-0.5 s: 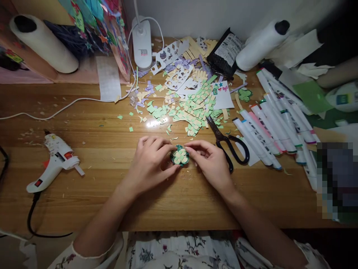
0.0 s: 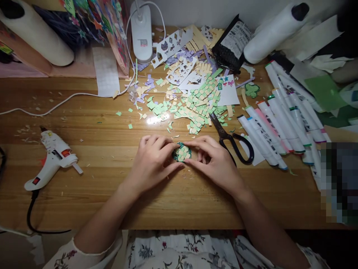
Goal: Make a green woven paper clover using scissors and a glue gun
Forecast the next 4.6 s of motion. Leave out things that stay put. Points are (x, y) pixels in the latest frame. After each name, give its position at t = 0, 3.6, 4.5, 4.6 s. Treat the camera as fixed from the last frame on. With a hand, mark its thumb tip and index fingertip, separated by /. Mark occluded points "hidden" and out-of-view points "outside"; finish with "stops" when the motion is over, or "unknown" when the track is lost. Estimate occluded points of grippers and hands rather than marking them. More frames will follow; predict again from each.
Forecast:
light green paper clover: (183, 153) (281, 122) stops
plain white paper square: hidden (290, 144) (235, 138) (230, 137)
right hand: (187, 159)/(184, 145) outside/(354, 158) unknown

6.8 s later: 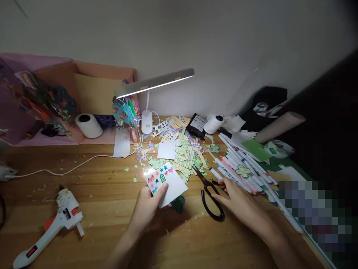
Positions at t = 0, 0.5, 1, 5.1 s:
white card with colorful drawings: (166, 184) (155, 179) (165, 185) (151, 175)
black scissors: (210, 191) (229, 197) (199, 230) hidden
left hand: (170, 183)/(170, 191) (156, 181)/(155, 193) (165, 187)/(162, 190) (173, 220)/(168, 220)
right hand: (212, 190)/(214, 186) (219, 202)/(214, 205) (209, 227)/(190, 246) unknown

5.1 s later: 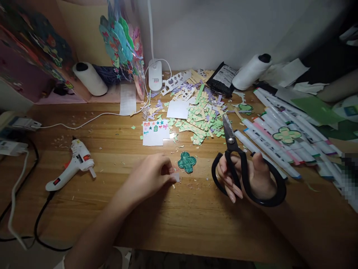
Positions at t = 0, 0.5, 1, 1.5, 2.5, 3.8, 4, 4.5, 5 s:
black scissors: hidden hidden hidden (224, 183) (234, 165) (219, 197) (219, 197) (230, 171) (235, 141)
small white paper piece: (176, 177) (186, 160) (184, 163) (184, 158) (210, 175) (188, 162) (188, 161) (191, 159) (200, 169)
left hand: (178, 176)/(173, 176) (190, 162)/(183, 165) (190, 165)/(182, 167) (191, 159)/(181, 162) (212, 179)/(204, 167) (193, 161)/(186, 168) (194, 159)/(187, 167) (195, 156)/(193, 162) (204, 167)/(199, 170)

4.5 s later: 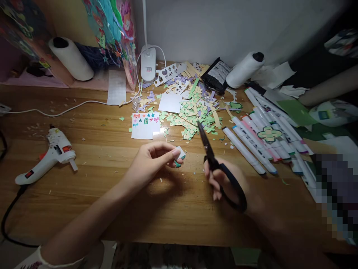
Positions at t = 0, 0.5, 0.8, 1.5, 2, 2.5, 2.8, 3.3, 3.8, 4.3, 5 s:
black scissors: (215, 166) (223, 137) (229, 140) (229, 140) (229, 140) (229, 140) (229, 140) (223, 139) (234, 139) (208, 189) (202, 190)
small white paper piece: (179, 153) (187, 163) (194, 170) (194, 172) (190, 171) (190, 171) (193, 170) (187, 158) (176, 147) (174, 145) (180, 151)
left hand: (183, 151)/(181, 156) (191, 162)/(186, 165) (197, 168)/(195, 173) (195, 169)/(195, 186) (190, 170)/(185, 186) (194, 172)/(186, 187) (190, 175)/(189, 181) (186, 161)/(186, 173) (176, 147)/(174, 163) (175, 145)/(173, 162) (184, 149)/(180, 164)
right hand: (210, 169)/(205, 175) (214, 151)/(211, 145) (200, 168)/(197, 169) (203, 177)/(196, 173) (195, 173)/(193, 173) (199, 174)/(194, 173) (195, 171)/(194, 169) (215, 153)/(219, 145) (224, 151)/(223, 146) (240, 207)/(186, 196) (216, 196)/(189, 196)

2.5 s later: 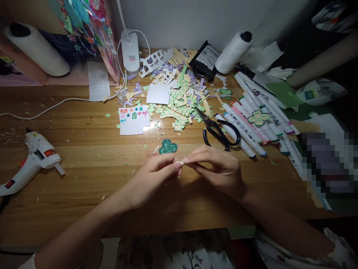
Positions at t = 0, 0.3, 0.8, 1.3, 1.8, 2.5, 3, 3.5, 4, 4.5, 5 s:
black scissors: (217, 129) (217, 129) (213, 127) (223, 127) (197, 179) (193, 180) (215, 133) (207, 136) (206, 141) stops
small white paper piece: (180, 163) (184, 161) (177, 150) (164, 140) (162, 138) (170, 144) (163, 143) (132, 174) (129, 177) (129, 177) (139, 184)
white hot glue gun: (35, 158) (35, 158) (35, 158) (35, 158) (35, 158) (35, 158) (35, 158) (35, 158) (41, 162) (168, 184) (192, 149)
left hand: (185, 163)/(177, 179) (181, 166)/(181, 172) (176, 153)/(177, 165) (163, 140)/(163, 157) (163, 138)/(162, 155) (173, 141)/(170, 157) (165, 139)/(171, 145) (128, 183)/(132, 167) (23, 186)/(24, 181) (155, 239)/(148, 234) (133, 180)/(136, 174)
right hand: (190, 165)/(184, 164) (186, 162)/(185, 160) (206, 142)/(209, 134) (215, 139)/(214, 134) (228, 193)/(179, 187) (206, 184)/(182, 187) (205, 137)/(211, 139) (204, 139)/(211, 134) (202, 165)/(201, 159) (157, 202)/(145, 194) (188, 163)/(177, 187)

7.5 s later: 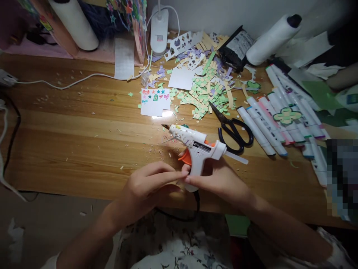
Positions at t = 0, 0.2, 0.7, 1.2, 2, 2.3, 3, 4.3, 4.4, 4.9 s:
small white paper piece: (159, 161) (153, 159) (137, 155) (143, 161) (145, 163) (145, 163) (145, 164) (143, 165) (143, 165) (128, 180)
white hot glue gun: (197, 151) (197, 151) (197, 162) (199, 165) (201, 164) (201, 164) (204, 167) (208, 170) (209, 170) (203, 175)
left hand: (176, 187)/(190, 174) (177, 186)/(189, 177) (143, 160)/(138, 151) (147, 165)/(144, 154) (149, 167)/(147, 157) (149, 168)/(146, 157) (149, 168)/(146, 157) (144, 169)/(143, 158) (144, 170)/(144, 159) (131, 178)/(125, 171)
right hand: (181, 175)/(183, 173) (181, 176)/(181, 173) (190, 172)/(184, 179) (192, 176)/(194, 192) (195, 175)/(199, 193) (194, 175)/(196, 190) (195, 176)/(204, 198) (196, 181)/(199, 190) (196, 182)/(197, 185) (191, 187)/(197, 185)

